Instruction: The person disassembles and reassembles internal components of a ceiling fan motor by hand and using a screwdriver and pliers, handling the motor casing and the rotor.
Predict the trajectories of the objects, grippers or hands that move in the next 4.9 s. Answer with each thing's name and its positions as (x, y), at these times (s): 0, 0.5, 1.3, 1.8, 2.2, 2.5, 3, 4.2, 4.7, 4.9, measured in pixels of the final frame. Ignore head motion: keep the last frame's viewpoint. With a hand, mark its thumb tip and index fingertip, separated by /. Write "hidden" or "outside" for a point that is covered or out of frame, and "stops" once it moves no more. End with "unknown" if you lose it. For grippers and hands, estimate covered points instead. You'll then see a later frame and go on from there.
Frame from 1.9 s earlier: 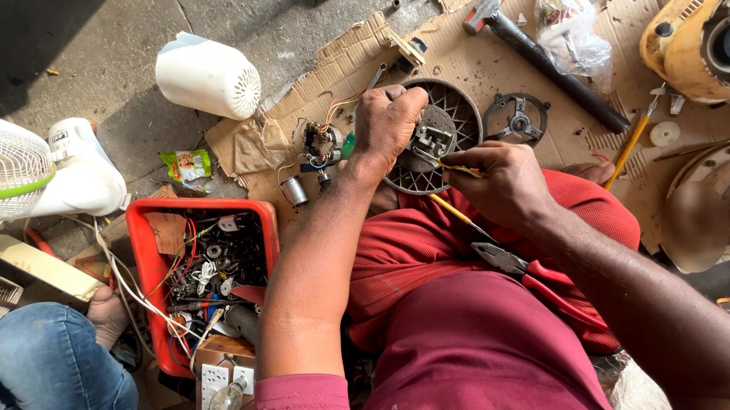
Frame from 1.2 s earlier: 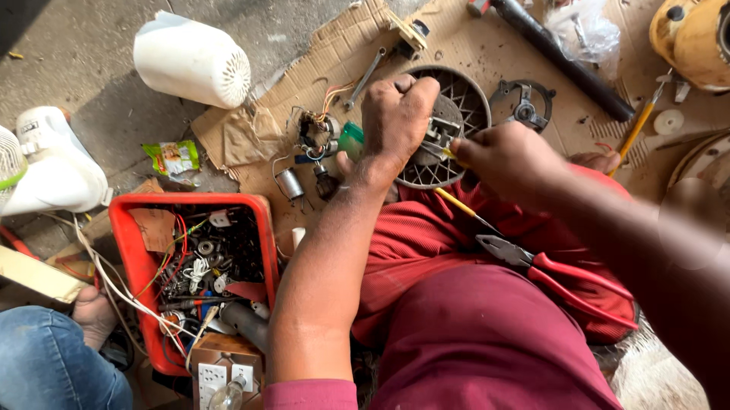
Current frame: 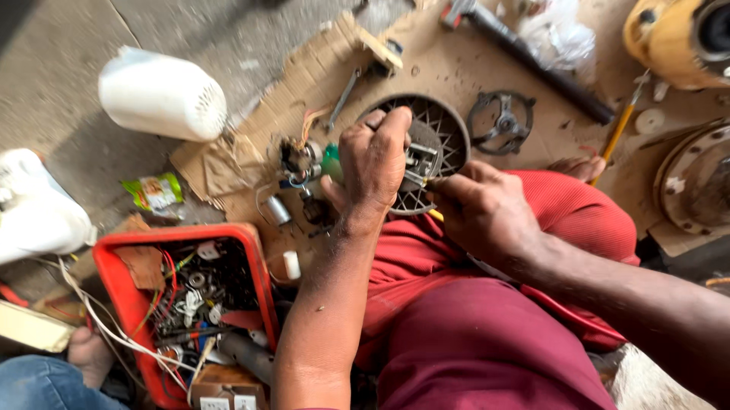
yellow utility knife: (429, 182) (420, 173) (438, 171) (434, 170) (430, 168) (430, 166) (437, 156) (430, 153) (435, 157) (433, 165)
metal motor bracket with bent arms: (417, 162) (387, 153) (377, 122) (386, 131) (395, 128) (395, 125) (398, 120) (407, 120) (406, 119) (407, 125)
left hand: (398, 117)/(398, 136) (359, 112)/(363, 127) (371, 125)/(358, 108) (389, 139)/(378, 122) (395, 136)/(377, 114) (399, 133)/(379, 111) (424, 161)/(395, 138) (425, 170)/(372, 110) (420, 165)/(374, 101) (435, 178)/(373, 105)
right hand: (433, 194)/(431, 185) (425, 181)/(429, 173) (447, 184)/(438, 165) (443, 181)/(436, 164) (441, 177)/(439, 162) (440, 175)/(443, 168) (447, 172)/(443, 157) (445, 175)/(438, 157) (447, 160)/(450, 157) (443, 169)/(445, 160)

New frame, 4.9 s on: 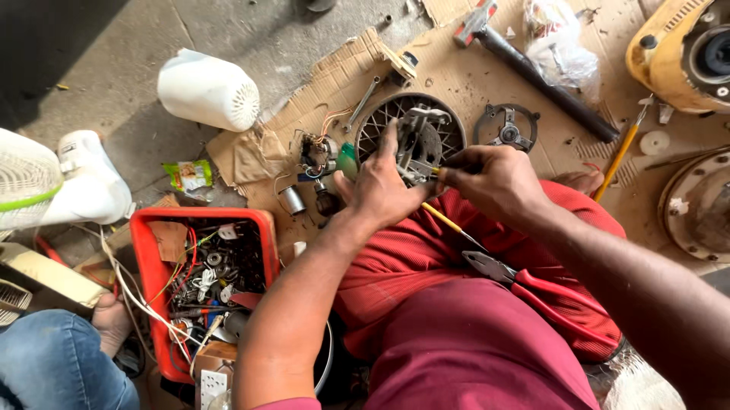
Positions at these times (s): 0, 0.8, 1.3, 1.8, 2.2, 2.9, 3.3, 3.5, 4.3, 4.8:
yellow utility knife: (436, 171) (432, 167) (431, 166) (425, 159) (421, 146) (422, 159) (418, 152) (428, 146) (449, 151) (607, 192)
metal motor bracket with bent arms: (415, 134) (406, 137) (406, 129) (408, 128) (402, 116) (402, 132) (397, 120) (397, 116) (378, 157) (407, 146)
left hand: (438, 184)/(386, 114) (443, 184)/(389, 118) (431, 180)/(385, 116) (434, 179)/(384, 120) (432, 168)/(381, 117) (435, 180)/(383, 120) (426, 171)/(379, 115) (431, 165)/(378, 111) (419, 184)/(399, 143) (421, 177)/(414, 144)
right hand: (444, 175)/(447, 168) (442, 177)/(443, 162) (434, 158)/(446, 165) (441, 167)/(433, 161) (426, 149)/(429, 137) (437, 171)/(432, 162) (431, 161)/(429, 151) (435, 152)/(446, 150) (464, 164)/(465, 160) (617, 214)/(617, 205)

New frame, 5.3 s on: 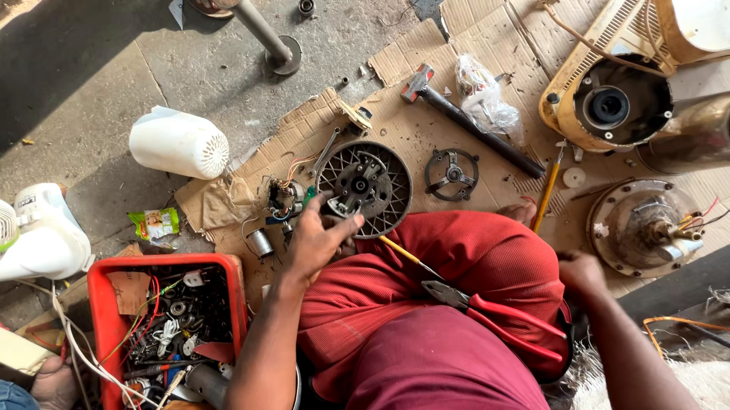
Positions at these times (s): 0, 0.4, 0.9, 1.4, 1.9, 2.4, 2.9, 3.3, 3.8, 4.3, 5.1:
clear plastic bag: (488, 100) (482, 102) (496, 109) (463, 206) (367, 240) (343, 237) (348, 217) (368, 247) (396, 323) (146, 324) (241, 356)
copper-wound rotor with white fan: (479, 87) (475, 93) (493, 105) (427, 193) (322, 230) (289, 224) (291, 219) (309, 226) (389, 328) (400, 242) (384, 256)
left hand: (359, 220)/(336, 194) (261, 277)/(256, 259) (231, 290)/(238, 276) (370, 191)/(400, 180) (258, 233)/(286, 208) (223, 229)/(241, 220) (218, 215)/(240, 187) (210, 232)/(246, 195) (290, 404)/(337, 357) outside/(26, 304) (377, 312)/(358, 245)
right hand: (543, 256)/(555, 255) (483, 137)/(505, 133) (520, 85)/(520, 91) (578, 180)/(562, 160) (464, 219)/(455, 210) (470, 228)/(463, 230) (480, 212)/(461, 208) (418, 248)/(394, 230) (385, 258)/(357, 232) (441, 235)/(427, 229) (436, 252)/(426, 255)

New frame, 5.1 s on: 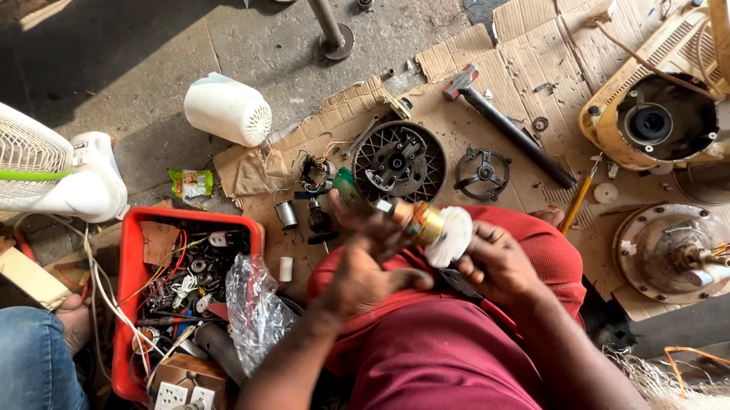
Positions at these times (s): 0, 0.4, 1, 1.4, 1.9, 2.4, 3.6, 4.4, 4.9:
metal motor bracket with bent arms: (396, 163) (396, 163) (396, 163) (366, 176) (368, 175) (372, 177) stops
copper-wound rotor with white fan: (424, 223) (423, 238) (447, 165) (405, 151) (399, 153) (409, 153) (405, 149) (392, 155) (399, 154)
left hand: (416, 273)/(402, 207) (432, 259)/(425, 234) (415, 213)/(368, 170) (419, 188)/(386, 162) stops
right hand: (472, 234)/(460, 237) (471, 263)/(440, 231) (467, 194)/(466, 135) (425, 172)/(400, 123) (421, 173)/(394, 126) (426, 173)/(409, 122) (395, 167)/(422, 128) (389, 146)/(423, 141) (402, 147)/(433, 152)

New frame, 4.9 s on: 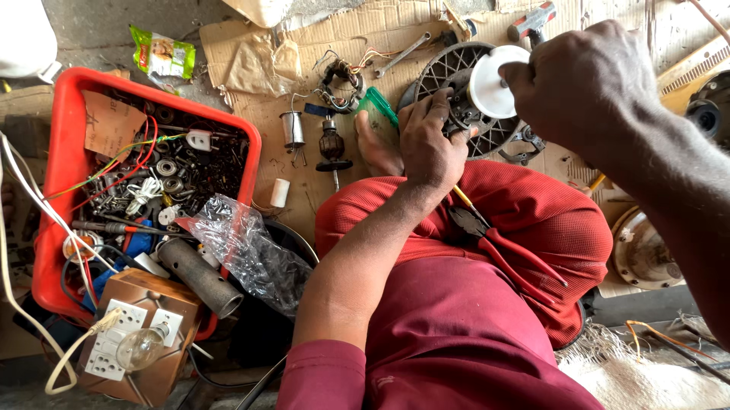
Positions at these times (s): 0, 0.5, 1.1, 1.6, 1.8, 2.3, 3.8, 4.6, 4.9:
metal motor bracket with bent arms: (463, 107) (463, 106) (483, 129) (538, 131) (548, 136) (524, 125) (526, 134) (454, 78) (483, 90)
copper-wound rotor with white fan: (493, 84) (493, 84) (518, 161) (512, 177) (508, 176) (501, 174) (486, 174) (522, 175) (493, 201)
left hand: (474, 129)/(447, 88) (479, 132)/(454, 88) (428, 101)/(470, 97) (493, 122)/(503, 105) (508, 123)/(512, 112) (481, 100)/(490, 104) (495, 115)/(495, 107) (429, 59)/(429, 46) (471, 99)/(461, 81)
right hand: (505, 75)/(541, 92) (483, 111)/(513, 56) (516, 230)/(592, 160) (505, 245)/(534, 145) (504, 243)/(530, 144) (562, 214)/(501, 183) (550, 186)/(473, 180) (562, 198)/(510, 178) (523, 231)/(497, 202)

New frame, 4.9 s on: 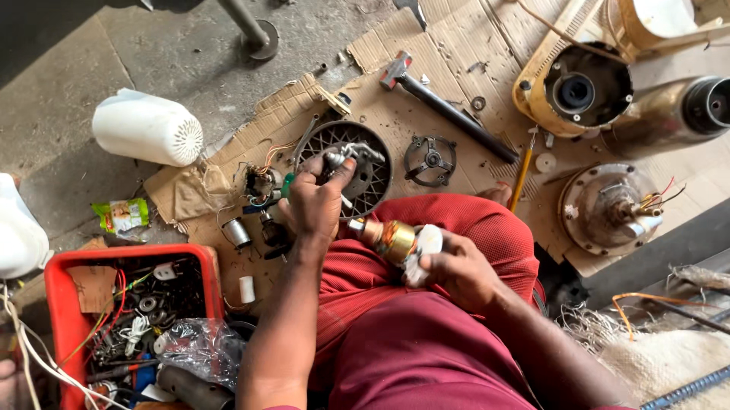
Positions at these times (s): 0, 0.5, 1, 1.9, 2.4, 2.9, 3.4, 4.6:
metal motor bracket with bent arms: (347, 159) (331, 177) stops
copper-wound rotor with white fan: (398, 241) (407, 263) (492, 208) (471, 223) (339, 262) (305, 257) (314, 245) (318, 270)
dark rotor with black fan: (274, 233) (274, 233) (274, 233) (234, 273) (293, 286) (268, 255) (277, 256) (296, 280)
left hand: (345, 168)/(336, 156) (235, 200)/(243, 190) (196, 258)/(194, 260) (248, 272)/(250, 269) (270, 310)/(298, 253) (273, 274)/(277, 251) (282, 274)/(282, 252) (292, 270)/(298, 252)
right hand: (427, 261)/(409, 239) (434, 290)/(424, 243) (518, 227)/(499, 215) (489, 241)/(474, 225) (342, 304)/(338, 238) (348, 283)/(346, 255) (332, 266)/(331, 251) (356, 279)/(347, 265)

